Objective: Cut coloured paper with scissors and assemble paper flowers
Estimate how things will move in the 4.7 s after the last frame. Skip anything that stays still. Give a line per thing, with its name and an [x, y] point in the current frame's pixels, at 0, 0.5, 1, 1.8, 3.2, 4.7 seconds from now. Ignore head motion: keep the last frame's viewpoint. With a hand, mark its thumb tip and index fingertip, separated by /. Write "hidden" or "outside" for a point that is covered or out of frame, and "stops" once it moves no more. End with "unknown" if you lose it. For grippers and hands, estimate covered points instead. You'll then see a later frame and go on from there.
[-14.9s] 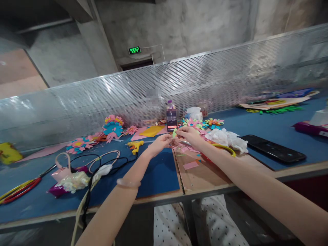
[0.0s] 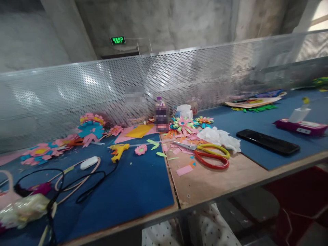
yellow hot glue gun: [118, 150] [118, 150] [118, 150] [118, 150] [118, 150] [116, 138]
light green paper leaf: [161, 154] [161, 154] [161, 154] [156, 141] [160, 139] [153, 161]

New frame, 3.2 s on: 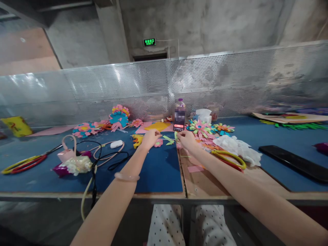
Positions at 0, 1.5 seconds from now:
yellow hot glue gun: [137, 140] [139, 127]
light green paper leaf: [176, 136] [169, 151]
left hand: [163, 136]/[162, 137] [144, 128]/[135, 127]
right hand: [178, 136]/[176, 137] [194, 121]/[190, 125]

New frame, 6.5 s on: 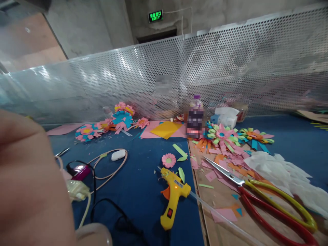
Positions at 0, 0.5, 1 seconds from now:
yellow hot glue gun: [175, 189] [174, 186] [180, 167]

